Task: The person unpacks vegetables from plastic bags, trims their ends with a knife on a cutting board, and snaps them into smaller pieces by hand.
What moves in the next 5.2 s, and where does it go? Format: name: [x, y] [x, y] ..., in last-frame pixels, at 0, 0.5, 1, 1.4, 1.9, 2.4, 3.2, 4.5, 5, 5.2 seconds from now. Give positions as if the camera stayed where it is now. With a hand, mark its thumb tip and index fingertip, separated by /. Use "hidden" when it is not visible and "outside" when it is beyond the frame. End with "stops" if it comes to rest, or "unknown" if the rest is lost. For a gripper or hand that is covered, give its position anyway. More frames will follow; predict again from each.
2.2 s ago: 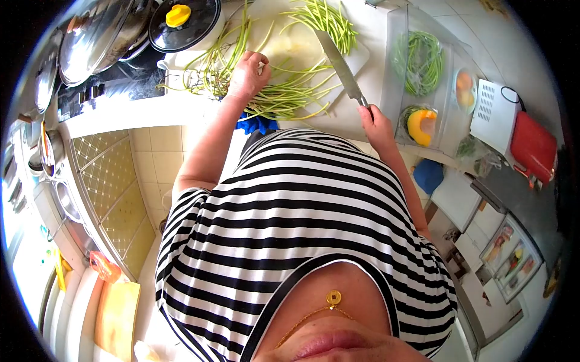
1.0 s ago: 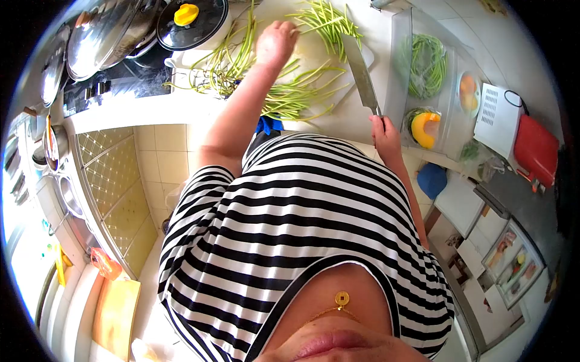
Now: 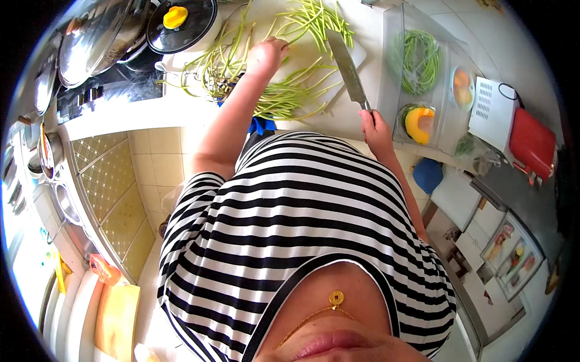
kitchen knife with wooden handle: [351, 76] [343, 76] [335, 77] [325, 86] [322, 87] [348, 80] [333, 76] [343, 65] [331, 82] [338, 82]
green garlic scape: hidden hidden [265, 71] [261, 75] [259, 76] [276, 47] [300, 38] [293, 29] stops
left hand: [286, 47]/[283, 43] [269, 60]/[272, 52] [238, 81]/[242, 77] [234, 87]/[238, 82] [230, 90]/[235, 83] [258, 59]/[257, 56] [289, 47]/[286, 45] [267, 56]/[264, 55] [246, 55]/[243, 52] [266, 52]/[262, 48]
right hand: [363, 111]/[363, 117] [359, 109]/[361, 114] [355, 108]/[360, 113] [346, 110]/[354, 113] [342, 111]/[352, 114] [363, 115]/[367, 120] [349, 100]/[359, 105] [356, 88]/[360, 98] [352, 113]/[357, 119] [357, 115]/[361, 121]

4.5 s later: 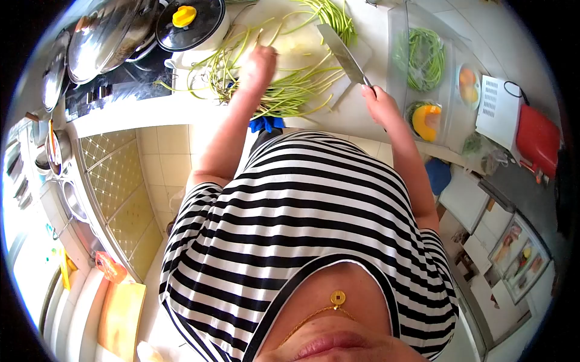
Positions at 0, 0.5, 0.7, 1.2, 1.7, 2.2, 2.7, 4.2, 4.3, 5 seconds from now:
kitchen knife with wooden handle: [349, 62] [338, 79] [345, 79] [335, 82] [322, 82] [361, 84] [360, 78] [326, 61] [330, 65] [341, 69]
green garlic scape: hidden hidden hidden [283, 66] [283, 69] [308, 38] [314, 33] [297, 26] stops
left hand: [274, 54]/[271, 53] [254, 53]/[251, 50] [273, 50]/[269, 45] [271, 68]/[268, 69] [270, 73]/[267, 73] [299, 45]/[295, 43] [304, 49]/[307, 44] [280, 52]/[283, 50] [279, 60]/[280, 60] [248, 74]/[251, 65]
right hand: [363, 85]/[366, 95] [359, 109]/[364, 116] [364, 111]/[368, 118] [359, 111]/[366, 115] [344, 106]/[355, 108] [372, 116]/[375, 123] [375, 113]/[377, 119] [345, 83]/[356, 89] [346, 84]/[355, 93] [359, 99]/[365, 107]

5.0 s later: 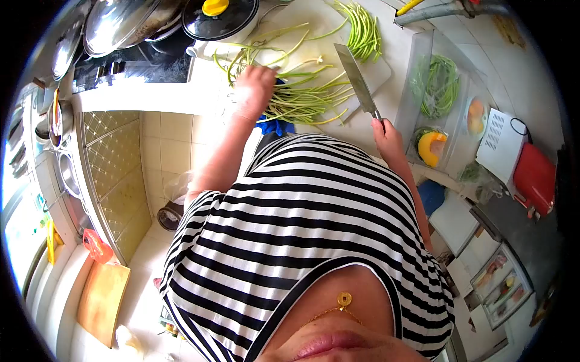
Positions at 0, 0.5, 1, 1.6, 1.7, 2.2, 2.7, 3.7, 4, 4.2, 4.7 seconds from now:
kitchen knife with wooden handle: [361, 87] [362, 90] [362, 91] [354, 92] [354, 92] [361, 93] [361, 95] [332, 82] stops
long green garlic scape: hidden [238, 63] [181, 62] [184, 85] [184, 85] [199, 62] [214, 57] [235, 70] [230, 70] [225, 68] [226, 63]
left hand: [270, 76]/[275, 68] [288, 96]/[296, 87] [151, 86]/[148, 81] [166, 96]/[153, 94] [171, 94]/[157, 91] [236, 64]/[234, 63] [256, 68]/[249, 68] [271, 66]/[271, 61] [274, 67]/[275, 62] [271, 64]/[273, 61] [268, 70]/[270, 62]
right hand: [374, 118]/[377, 126] [376, 124]/[379, 131] [376, 126]/[377, 131] [370, 127]/[374, 132] [370, 127]/[374, 133] [374, 130]/[377, 135] [375, 132]/[378, 137] [327, 83]/[321, 71] [299, 57]/[290, 49] [288, 56]/[290, 51] [279, 55]/[276, 56]

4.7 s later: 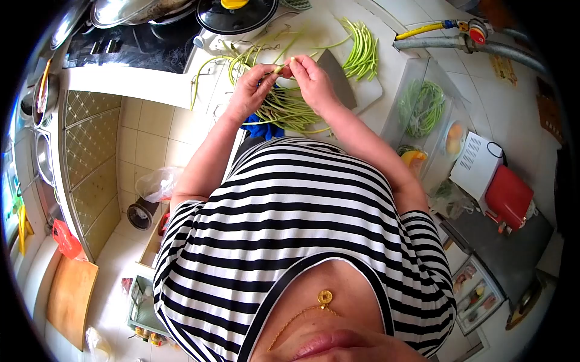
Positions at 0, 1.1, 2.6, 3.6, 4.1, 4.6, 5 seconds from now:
long green garlic scape: [237, 60] [241, 71] [286, 59] [349, 50] [353, 39] hidden hidden
green garlic scape: hidden hidden hidden hidden [304, 59] [323, 56] [323, 57]
left hand: [276, 74]/[279, 67] [287, 81]/[286, 73] [269, 75]/[267, 47] [273, 57]/[276, 53] [290, 61]/[280, 54] [295, 69]/[294, 67] [291, 69]/[293, 64]
right hand: [291, 62]/[286, 62] [295, 77]/[295, 70] [331, 72]/[322, 70] [355, 70]/[348, 69] [346, 50]/[356, 41] [327, 53]/[324, 52] [329, 55]/[323, 52]

